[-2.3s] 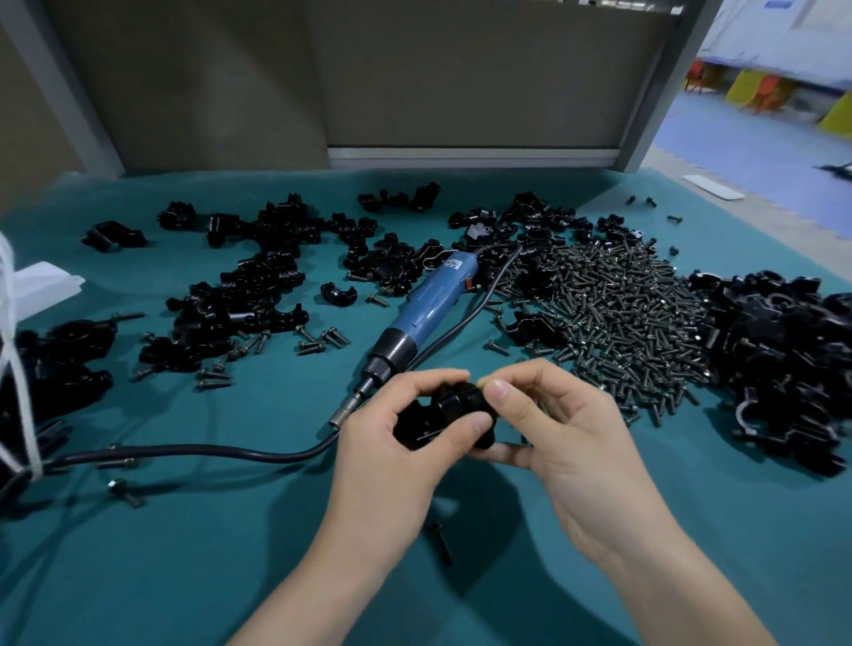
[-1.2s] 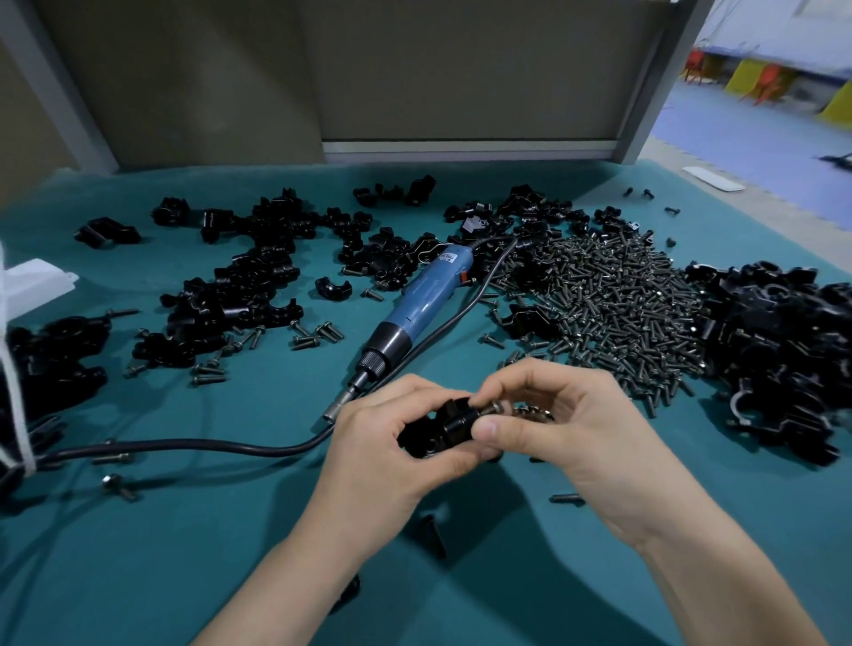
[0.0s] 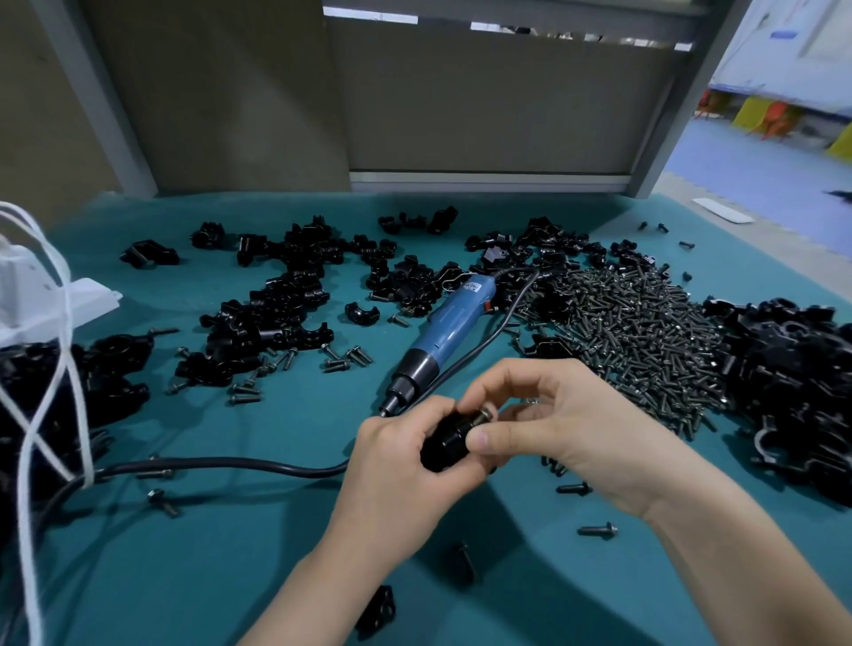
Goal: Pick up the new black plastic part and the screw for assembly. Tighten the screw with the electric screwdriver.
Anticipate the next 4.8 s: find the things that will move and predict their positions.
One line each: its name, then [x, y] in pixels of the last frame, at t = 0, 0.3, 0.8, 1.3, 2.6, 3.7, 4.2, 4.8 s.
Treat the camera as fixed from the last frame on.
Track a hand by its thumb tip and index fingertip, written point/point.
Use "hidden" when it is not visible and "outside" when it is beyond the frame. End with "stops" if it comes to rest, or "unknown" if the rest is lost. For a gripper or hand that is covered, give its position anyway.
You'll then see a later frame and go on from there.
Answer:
black plastic clamp: [450, 442] [435, 423] [321, 374] [398, 416] [380, 422] hidden [397, 431] [399, 450]
blue electric screwdriver: [439, 341] [442, 337] [500, 298] [561, 317] [538, 330] [584, 330] [566, 336] [554, 336]
metal screw: [482, 417] [461, 397] [332, 337] [421, 395] [404, 406] hidden hidden hidden
left hand: [503, 448]/[489, 422] [484, 423]/[468, 415] [357, 345]/[363, 349] [438, 412]/[426, 414] [420, 428]/[409, 432] unknown
right hand: [470, 452]/[462, 425] [427, 309]/[480, 289] [495, 264]/[504, 275] [603, 267]/[592, 265] [568, 279]/[557, 281] [619, 273]/[606, 257] [597, 281]/[585, 269] [598, 281]/[586, 277]

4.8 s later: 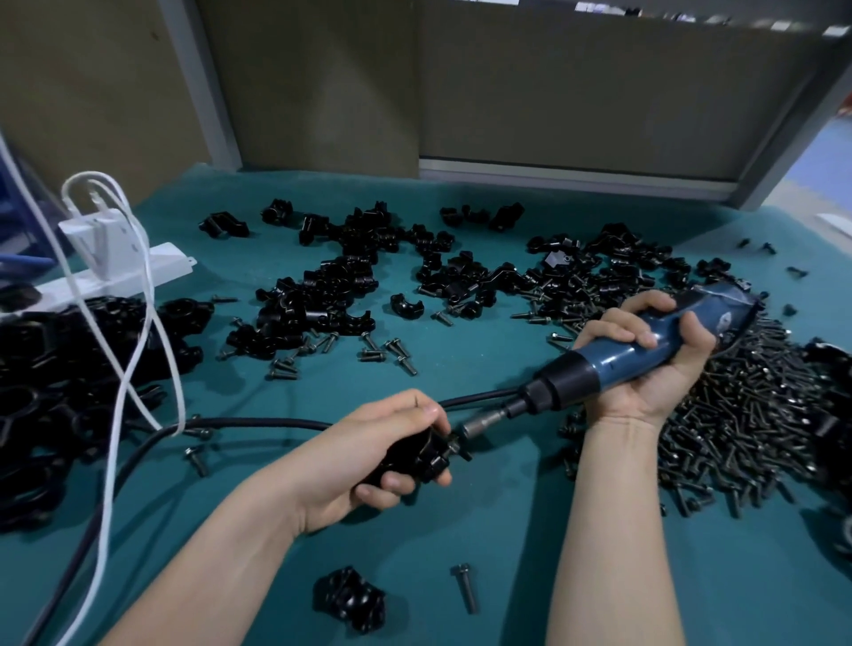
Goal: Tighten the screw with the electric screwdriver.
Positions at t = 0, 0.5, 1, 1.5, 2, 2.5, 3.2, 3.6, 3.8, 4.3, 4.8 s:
black plastic clamp: [417, 456] [418, 463] [413, 449] [417, 474] [419, 487] [453, 435] [474, 428] [463, 440] [466, 442] [442, 444] [437, 448]
blue electric screwdriver: [606, 362] [587, 357] [587, 354] [603, 357] [599, 361] [630, 369] [624, 362] [621, 363] [619, 363] stops
left hand: [435, 410]/[442, 432] [446, 419]/[433, 447] [451, 413]/[428, 435] [452, 430]/[441, 456] [459, 455]/[470, 457] [456, 400]/[495, 431] [475, 428]/[480, 405] [467, 433]/[461, 424] [480, 417]/[448, 422] [462, 439]/[465, 435] [485, 440]/[474, 456]
right hand: [667, 309]/[654, 302] [634, 302]/[615, 291] [632, 294]/[612, 278] [647, 294]/[632, 280] [639, 285]/[627, 277] [688, 316]/[675, 313] [681, 322]/[666, 312] unknown

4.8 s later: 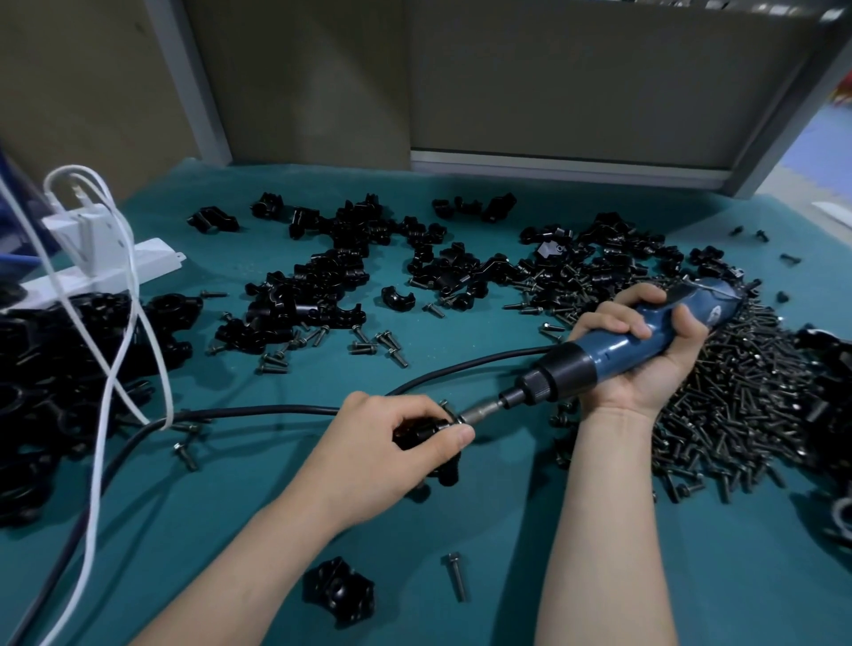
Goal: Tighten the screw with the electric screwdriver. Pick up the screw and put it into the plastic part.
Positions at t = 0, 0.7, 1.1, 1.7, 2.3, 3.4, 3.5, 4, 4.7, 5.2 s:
black plastic clamp: [426, 438] [428, 431] [426, 428] [413, 415] [419, 418] [423, 424] [423, 424] [419, 423] [363, 377] [368, 371]
blue electric screwdriver: [603, 353] [601, 353] [600, 352] [585, 341] [587, 345] [584, 349] [584, 349] [577, 346] [511, 372] [478, 389]
left hand: [474, 429]/[463, 445] [477, 442]/[458, 434] [471, 431]/[447, 438] [455, 415]/[439, 440] [457, 422]/[439, 441] [461, 428]/[448, 439] [461, 429]/[448, 441] [459, 401]/[444, 434] [372, 350]/[404, 365] [374, 355]/[407, 350]
right hand: [662, 307]/[649, 301] [661, 308]/[645, 298] [666, 302]/[654, 293] [670, 279]/[660, 258] [664, 287]/[656, 269] [651, 293]/[640, 279] [651, 292]/[640, 278] [652, 301]/[647, 281] [529, 285]/[516, 323] [514, 276]/[514, 276]

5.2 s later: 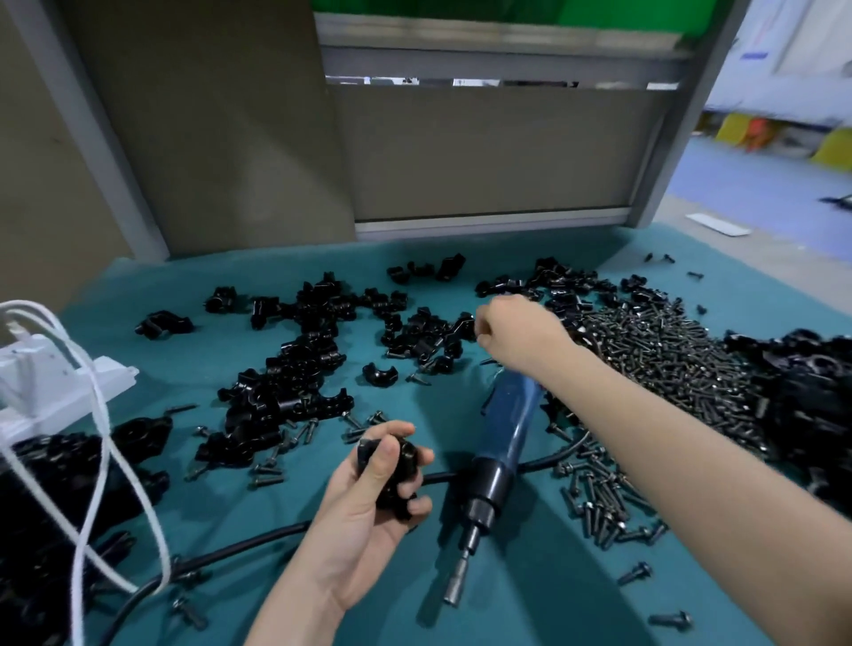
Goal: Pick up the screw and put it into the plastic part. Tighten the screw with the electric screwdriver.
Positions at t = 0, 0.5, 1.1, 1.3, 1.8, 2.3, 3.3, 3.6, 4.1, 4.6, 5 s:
black plastic clamp: [390, 470] [383, 463] [370, 465] [376, 465] [366, 467] [351, 468] [385, 472] [393, 487] [406, 493] stops
blue electric screwdriver: [501, 446] [501, 446] [501, 446] [501, 446] [501, 446] [501, 446] [543, 370] [543, 379] [545, 378] [539, 377] [536, 375]
metal screw: hidden [424, 374] [392, 419] [388, 419] [373, 431] [368, 435] [408, 452] [418, 466] [429, 479] stops
left hand: [402, 457]/[418, 436] [405, 442]/[427, 445] [365, 426]/[409, 448] [372, 432]/[412, 451] [358, 416]/[387, 447] [357, 425]/[376, 433] [394, 430]/[384, 464] [411, 439]/[391, 482] [423, 442]/[417, 486] [408, 438]/[418, 485] [404, 436]/[415, 483]
right hand: [488, 334]/[487, 334] [432, 370]/[423, 373] [395, 413]/[390, 396] [390, 416]/[377, 404] [382, 437]/[380, 432] [432, 386]/[425, 359] [588, 309]/[568, 313] [582, 325]/[562, 326] [583, 324]/[564, 324] [580, 320]/[561, 319] [576, 319]/[558, 316]

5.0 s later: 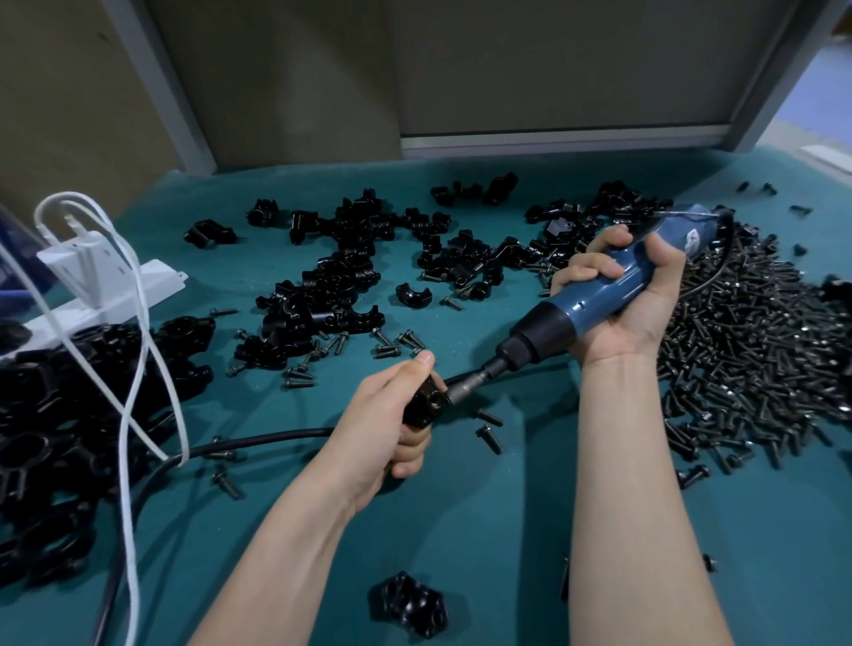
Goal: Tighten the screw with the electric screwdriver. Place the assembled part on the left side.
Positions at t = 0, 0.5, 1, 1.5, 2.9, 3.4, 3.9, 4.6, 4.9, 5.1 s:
black plastic clamp: [425, 402] [425, 402] [426, 403] [407, 394] hidden hidden hidden hidden hidden hidden
blue electric screwdriver: [580, 305] [578, 309] [577, 310] [571, 312] hidden hidden hidden [561, 334] [546, 327] [546, 320]
black plastic clamp half: [302, 225] [302, 225] [302, 225] [302, 225] [302, 225] [302, 225] [302, 225] [298, 228] [330, 174] [346, 187]
left hand: [429, 353]/[437, 399] [427, 354]/[436, 396] [430, 353]/[438, 395] [427, 354]/[410, 395] unknown
right hand: [639, 240]/[617, 236] [632, 243]/[612, 239] [630, 246]/[609, 243] [629, 256]/[614, 248] unknown

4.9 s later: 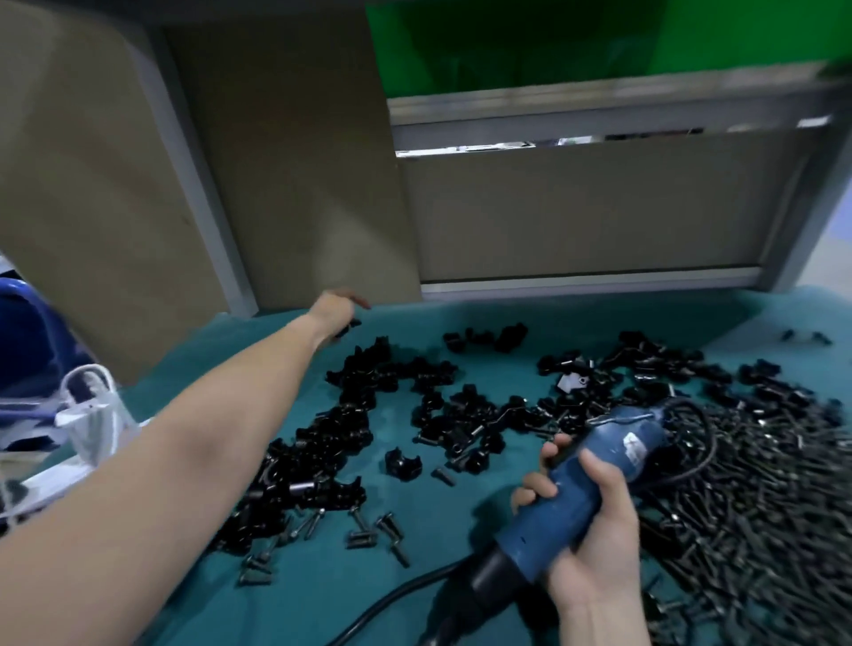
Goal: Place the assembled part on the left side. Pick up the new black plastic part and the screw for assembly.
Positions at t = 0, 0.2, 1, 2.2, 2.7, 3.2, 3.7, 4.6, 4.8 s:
blue electric screwdriver: [546, 526] [545, 518] [517, 497] [495, 534] stops
black plastic clamp half: [342, 328] [351, 344] [424, 483] outside outside outside outside outside outside
black plastic clamp half: [455, 341] [460, 342] [413, 499] outside outside outside outside outside outside
left hand: [342, 310]/[367, 311] [471, 325]/[451, 318] [415, 442]/[438, 488] outside/[429, 633] outside outside outside outside outside
right hand: [572, 453]/[558, 444] [572, 445]/[556, 436] [523, 439]/[575, 454] outside outside outside outside outside outside

